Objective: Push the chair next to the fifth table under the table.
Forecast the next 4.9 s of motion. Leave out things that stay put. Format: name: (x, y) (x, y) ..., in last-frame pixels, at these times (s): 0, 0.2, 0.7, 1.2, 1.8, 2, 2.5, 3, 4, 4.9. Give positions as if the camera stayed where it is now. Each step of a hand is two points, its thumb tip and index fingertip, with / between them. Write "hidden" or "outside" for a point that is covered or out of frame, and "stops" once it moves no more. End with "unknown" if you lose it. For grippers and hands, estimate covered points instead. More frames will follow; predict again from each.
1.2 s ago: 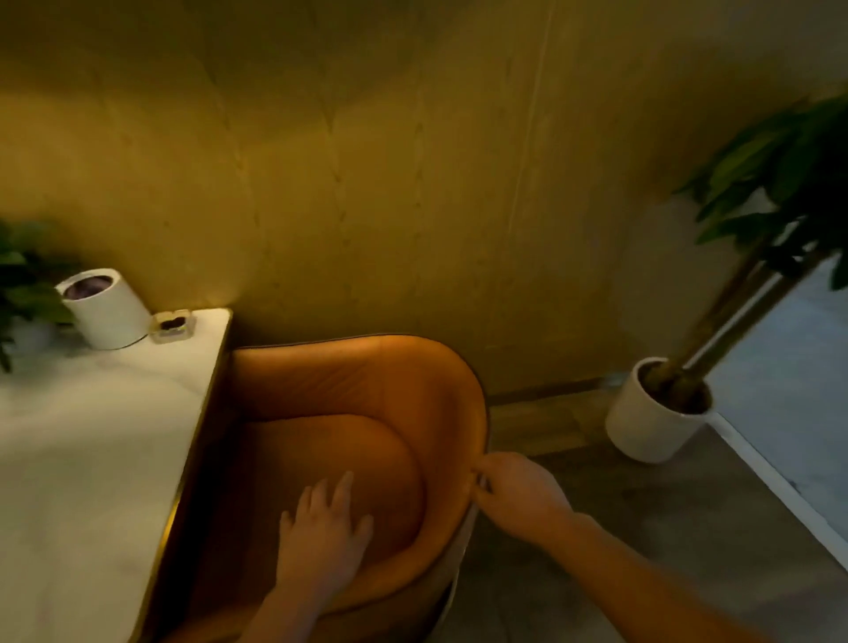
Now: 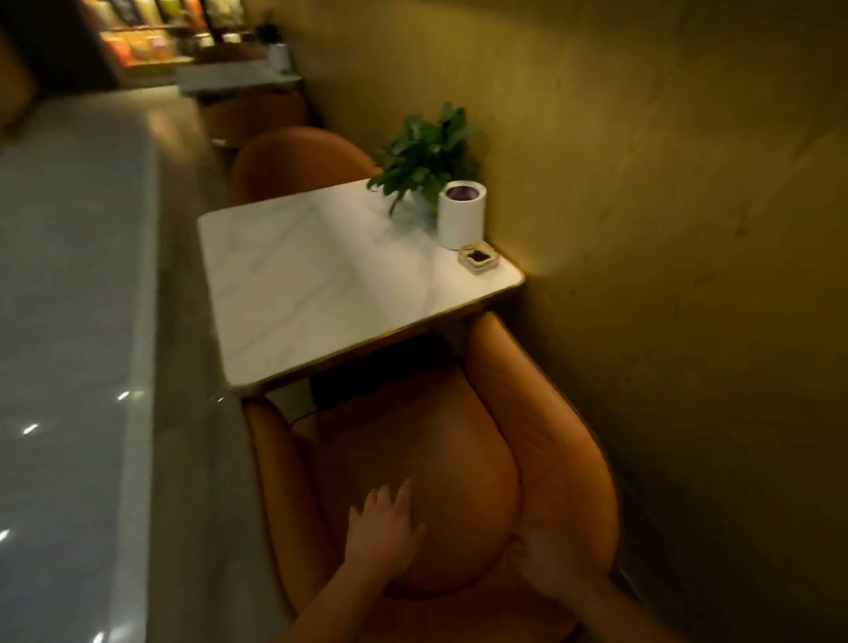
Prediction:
orange leather armchair: (431, 484) (453, 506) (461, 515) (492, 533) (513, 536) (513, 533) (514, 524) (514, 528) (510, 517) (502, 507)
left hand: (425, 516)/(404, 472) (428, 549)/(399, 515) (449, 607)/(419, 584) (465, 608)/(457, 630) (494, 604)/(489, 633) (491, 601)/(489, 635) (495, 588)/(494, 612) (491, 593)/(489, 610) (482, 579)/(468, 575) (470, 570)/(457, 564)
right hand: (507, 547)/(505, 549) (515, 569)/(518, 570) (541, 549)/(571, 567) (565, 562)/(592, 576) (589, 560)/(613, 571) (588, 546)/(604, 562) (588, 529)/(620, 549) (586, 535)/(616, 549) (582, 521)/(606, 543) (579, 509)/(581, 515)

